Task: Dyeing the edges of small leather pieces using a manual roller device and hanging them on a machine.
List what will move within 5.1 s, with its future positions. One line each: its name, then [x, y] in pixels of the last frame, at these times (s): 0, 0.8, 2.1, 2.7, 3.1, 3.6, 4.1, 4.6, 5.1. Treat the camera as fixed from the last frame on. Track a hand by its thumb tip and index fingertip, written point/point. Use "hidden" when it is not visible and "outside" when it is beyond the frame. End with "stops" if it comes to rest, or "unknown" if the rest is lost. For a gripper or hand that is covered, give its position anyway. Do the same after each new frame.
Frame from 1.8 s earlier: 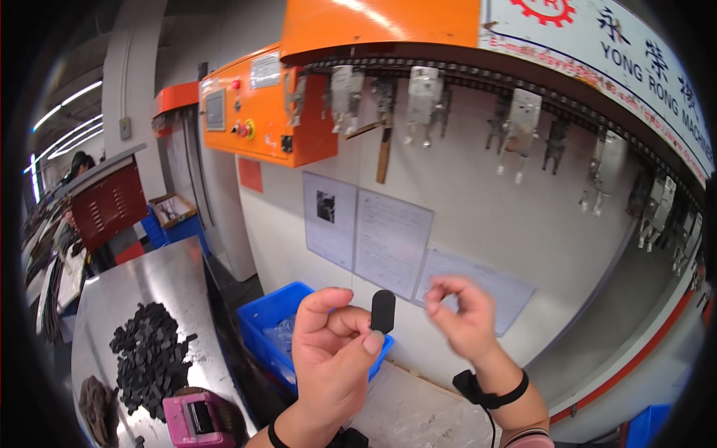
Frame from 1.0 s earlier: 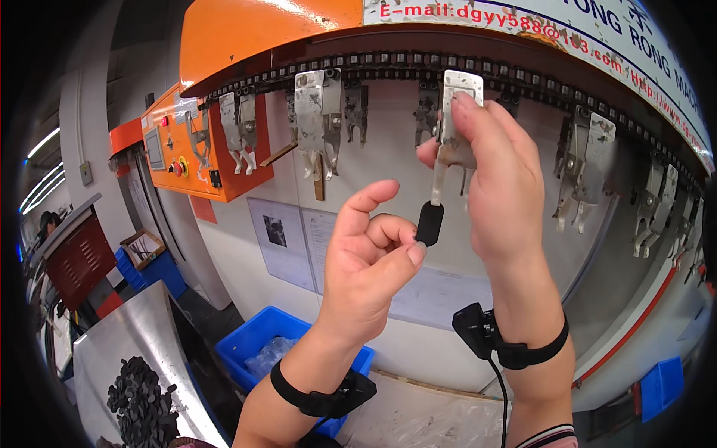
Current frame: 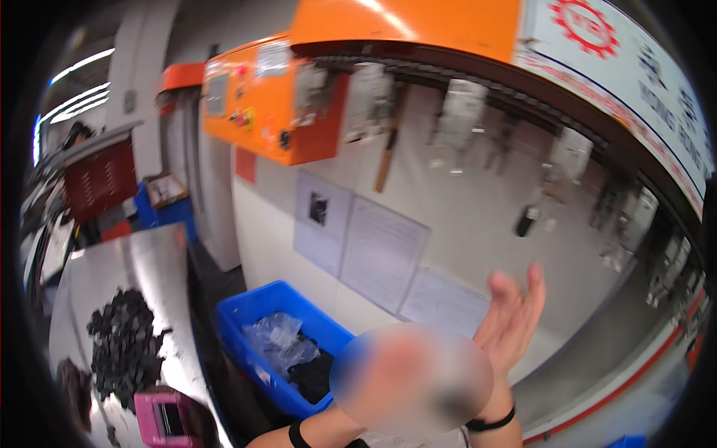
black oval leather piece: hidden hidden [182, 360] [154, 364] [154, 433] [158, 428] [164, 425] [170, 421] [176, 417]
left hand: [434, 373]/[428, 335] outside/[175, 443] [153, 426]/[147, 415] [130, 424]/[120, 407] [163, 442]/[144, 411] outside/[140, 422] [162, 428]/[135, 411] [173, 421]/[158, 404] [176, 427]/[162, 414]
right hand: [525, 307]/[530, 264] [219, 361]/[222, 357] [187, 359]/[192, 353] [162, 367]/[160, 358] [167, 437]/[159, 428] [170, 428]/[164, 412] [186, 433]/[173, 420] [201, 423]/[196, 419] [182, 417]/[177, 406]

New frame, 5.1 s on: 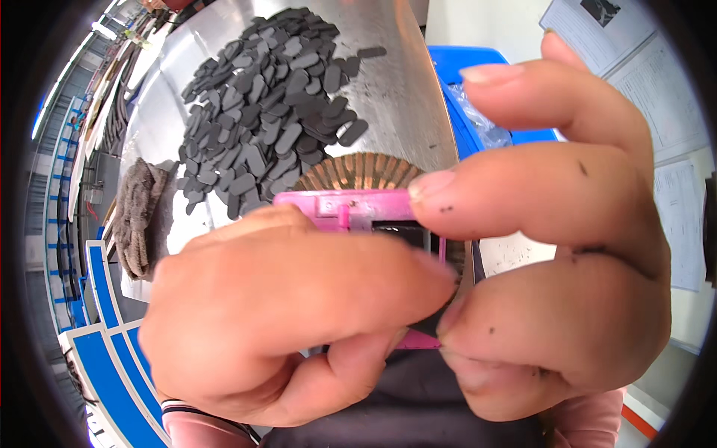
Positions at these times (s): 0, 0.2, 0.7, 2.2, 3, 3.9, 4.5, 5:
black oval leather piece: [431, 321] [407, 370] outside [387, 332] [433, 370] hidden hidden hidden
left hand: [408, 346]/[381, 329] [365, 386]/[347, 382] outside [324, 332]/[345, 310] [406, 407]/[264, 231] unknown
right hand: [438, 306]/[464, 294] [384, 381]/[413, 390] unknown

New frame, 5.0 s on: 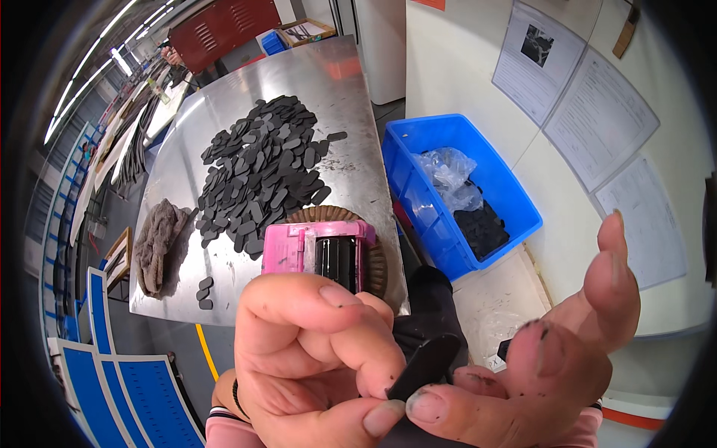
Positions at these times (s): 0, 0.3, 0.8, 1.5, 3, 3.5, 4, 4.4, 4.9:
black oval leather piece: [423, 367] [390, 378] [346, 397] [303, 411] [317, 412] [334, 414] outside [575, 390] [704, 270]
left hand: [426, 413]/[296, 260] [362, 409]/[273, 254] [323, 414]/[275, 276] [297, 437]/[262, 305] [298, 447]/[255, 294] outside/[284, 287] outside/[307, 300] [518, 411]/[514, 285] [685, 280]/[693, 218]
right hand: [486, 399]/[524, 404] [452, 434]/outside [373, 413]/[433, 366] [349, 387]/[320, 351] [373, 401]/[351, 326] [381, 403]/[351, 321] [466, 421]/[459, 334] [603, 357]/[618, 289] unknown

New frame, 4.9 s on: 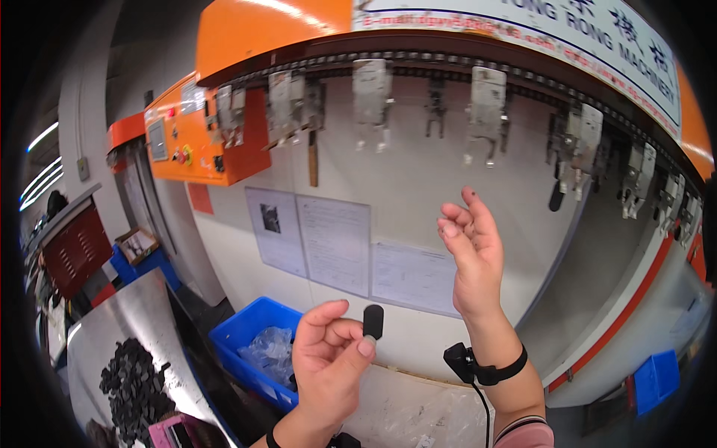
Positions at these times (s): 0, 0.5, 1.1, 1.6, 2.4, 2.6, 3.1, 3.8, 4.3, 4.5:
black oval leather piece: [373, 321] [445, 216] [458, 180] [475, 181] hidden hidden hidden hidden hidden hidden
metal spring clip: [486, 108] [472, 111] [478, 113] [495, 118] hidden hidden hidden hidden hidden hidden
left hand: [368, 341]/[340, 300] [436, 239]/[412, 188] [453, 202]/[430, 156] [436, 264]/[419, 226] [351, 415]/[329, 406] [368, 416]/[344, 402] [345, 414]/[315, 395] [270, 431]/[232, 420] [244, 444]/[194, 434] [225, 437]/[186, 435]
right hand: [444, 228]/[455, 193] [488, 102]/[469, 101] [489, 107]/[472, 105] [501, 161]/[511, 134] [294, 310]/[299, 284] [301, 308]/[305, 287] [278, 299]/[281, 279] [161, 320]/[162, 296] [123, 322]/[125, 299] [124, 326]/[120, 309]

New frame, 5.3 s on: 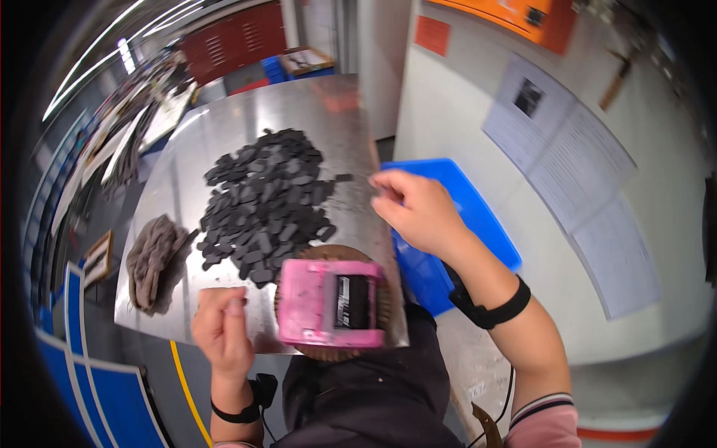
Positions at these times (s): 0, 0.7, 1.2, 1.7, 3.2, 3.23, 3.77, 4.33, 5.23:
black oval leather piece: [343, 178] [335, 185] [285, 326] [317, 367] hidden hidden hidden [294, 351] [330, 316]
left hand: [235, 303]/[241, 295] [268, 314]/[259, 306] [305, 336]/[277, 290] [333, 361]/[323, 340] [325, 313]/[341, 297] [331, 313]/[348, 297] [320, 333]/[324, 320] [312, 368]/[313, 335] [322, 343]/[259, 291]
right hand: [376, 202]/[376, 180] [339, 187]/[340, 184] [291, 333]/[251, 227] [356, 362]/[332, 269] [373, 317]/[367, 303] [374, 315]/[369, 301] [319, 321]/[332, 298] [330, 346]/[360, 203] [378, 344]/[385, 209]

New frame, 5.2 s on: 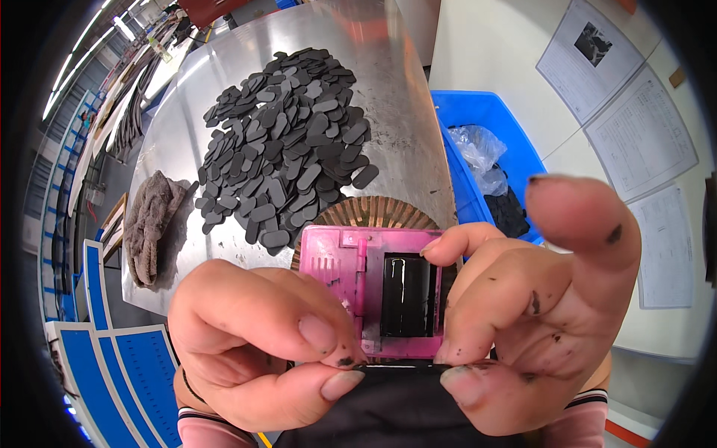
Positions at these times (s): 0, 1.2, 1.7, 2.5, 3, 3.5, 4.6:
black oval leather piece: [403, 367] [446, 311] outside hidden hidden hidden hidden
left hand: [382, 397]/[264, 320] [389, 340]/[416, 282] outside/[276, 163] unknown
right hand: [458, 374]/[561, 175] [485, 317]/[558, 174] [556, 327]/[617, 248] unknown

